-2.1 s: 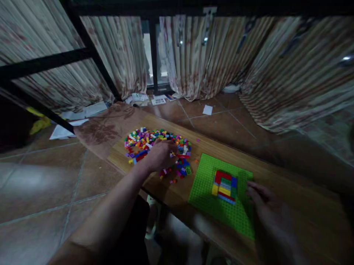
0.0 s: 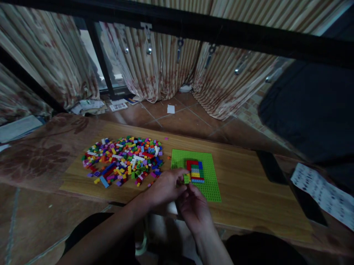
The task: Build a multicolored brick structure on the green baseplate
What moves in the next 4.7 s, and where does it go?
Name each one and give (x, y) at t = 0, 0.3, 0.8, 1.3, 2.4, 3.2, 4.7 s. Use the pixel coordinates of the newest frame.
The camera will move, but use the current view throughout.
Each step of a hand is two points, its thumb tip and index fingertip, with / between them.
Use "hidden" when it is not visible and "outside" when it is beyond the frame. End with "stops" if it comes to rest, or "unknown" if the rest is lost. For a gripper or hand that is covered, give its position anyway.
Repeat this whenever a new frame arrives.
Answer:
left hand: (183, 187)/(190, 177) (185, 183)/(187, 178) (185, 177)/(187, 173) (188, 177)/(189, 170) (190, 172)/(187, 173) (189, 167)/(186, 173) (168, 152)/(171, 164)
right hand: (188, 184)/(191, 183) (189, 190)/(188, 188) (230, 185)/(228, 183) (226, 171)/(225, 169) (203, 172)/(202, 168) (204, 173)/(203, 169) (191, 165)/(190, 162)

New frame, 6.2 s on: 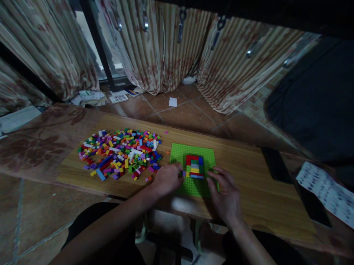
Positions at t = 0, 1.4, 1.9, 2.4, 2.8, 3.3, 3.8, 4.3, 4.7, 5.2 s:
small purple brick: (184, 174) (202, 181) (192, 180) (189, 175) stops
left hand: (182, 178)/(182, 174) (207, 183)/(201, 182) (195, 184)/(192, 181) (190, 176)/(186, 181) (191, 174)/(186, 179) (192, 173)/(185, 181) (188, 173)/(184, 181) (183, 157)/(178, 167) (179, 148)/(181, 153) (188, 161)/(184, 153)
right hand: (210, 180)/(207, 174) (199, 183)/(200, 182) (196, 184)/(190, 179) (202, 176)/(197, 171) (210, 172)/(205, 168) (213, 168)/(209, 164) (202, 172)/(199, 168) (214, 167)/(211, 165) (216, 161)/(215, 152) (202, 167)/(200, 159)

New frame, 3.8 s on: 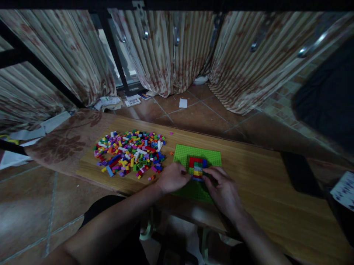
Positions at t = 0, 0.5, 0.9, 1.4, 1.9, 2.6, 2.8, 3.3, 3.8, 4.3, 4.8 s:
left hand: (190, 175)/(185, 182) (184, 158)/(179, 168) (180, 149)/(183, 154) (191, 163)/(188, 154) (191, 167)/(192, 159) (192, 168)/(192, 163) (191, 168)/(192, 165) (190, 160)/(189, 155) (140, 121)/(145, 122) (79, 120)/(81, 121) (57, 125)/(61, 125)
right hand: (204, 175)/(201, 171) (218, 170)/(215, 168) (220, 164)/(221, 155) (205, 170)/(204, 161) (200, 172)/(196, 167) (201, 173)/(195, 168) (201, 173)/(195, 168) (203, 173)/(198, 166) (178, 213)/(175, 202) (126, 193)/(123, 186) (128, 177)/(129, 173)

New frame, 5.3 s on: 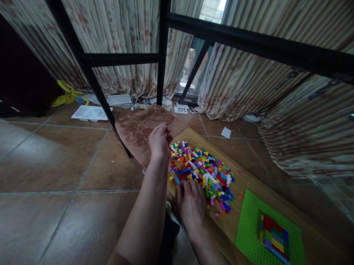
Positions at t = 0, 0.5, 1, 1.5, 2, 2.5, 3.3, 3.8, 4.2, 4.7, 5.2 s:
long white brick: (211, 177) (211, 177) (211, 177) (211, 176) (218, 188) (297, 229) (283, 219) (281, 220) (284, 221) stops
left hand: (168, 125)/(167, 125) (169, 124)/(167, 125) (169, 124)/(167, 125) (179, 126)/(176, 126) (216, 143)/(212, 147) (294, 228)/(295, 234) (272, 212)/(271, 215) (269, 213)/(267, 216) (272, 214)/(270, 219) stops
right hand: (181, 186)/(181, 184) (184, 185)/(183, 179) (177, 181)/(172, 178) (215, 177)/(212, 175) (220, 192)/(216, 193) (299, 234)/(286, 225) (291, 226)/(281, 220) (287, 226)/(277, 219) stops

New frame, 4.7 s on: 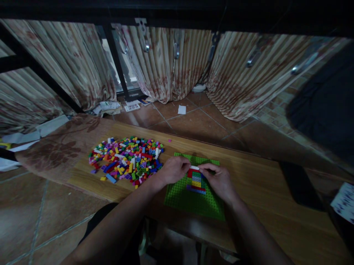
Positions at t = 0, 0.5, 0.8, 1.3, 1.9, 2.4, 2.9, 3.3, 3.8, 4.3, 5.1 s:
long red brick: hidden hidden hidden hidden hidden (151, 155) (179, 162) (207, 169) (206, 166) (197, 170) (196, 171)
left hand: (188, 165)/(188, 173) (188, 166)/(190, 172) (188, 166)/(190, 171) (189, 164)/(192, 169) (197, 162)/(193, 169) (215, 195)/(203, 192) (175, 162)/(178, 170) (180, 156)/(185, 156) (184, 162)/(187, 162) (186, 162)/(188, 166) (189, 166)/(191, 167)
right hand: (200, 169)/(196, 169) (200, 169)/(196, 169) (200, 169)/(196, 168) (202, 168)/(199, 164) (210, 161)/(209, 158) (154, 157)/(151, 156) unknown

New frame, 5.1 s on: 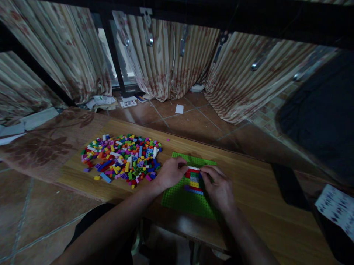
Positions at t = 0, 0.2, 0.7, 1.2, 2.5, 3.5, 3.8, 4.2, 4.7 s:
small white brick: hidden hidden hidden hidden hidden (153, 155) (152, 157) (150, 159) (206, 161)
left hand: (187, 167)/(189, 167) (187, 167)/(189, 166) (187, 166)/(189, 167) (187, 166)/(190, 170) (183, 152)/(184, 162) (206, 192)/(195, 191) (207, 190)/(196, 191) (202, 187)/(193, 188) (169, 148)/(173, 158)
right hand: (204, 172)/(199, 172) (207, 170)/(204, 169) (200, 171)/(200, 169) (199, 170)/(199, 169) (212, 165)/(210, 167) (152, 159)/(153, 157) (153, 160)/(151, 156) (151, 159)/(147, 155) (201, 163)/(204, 158)

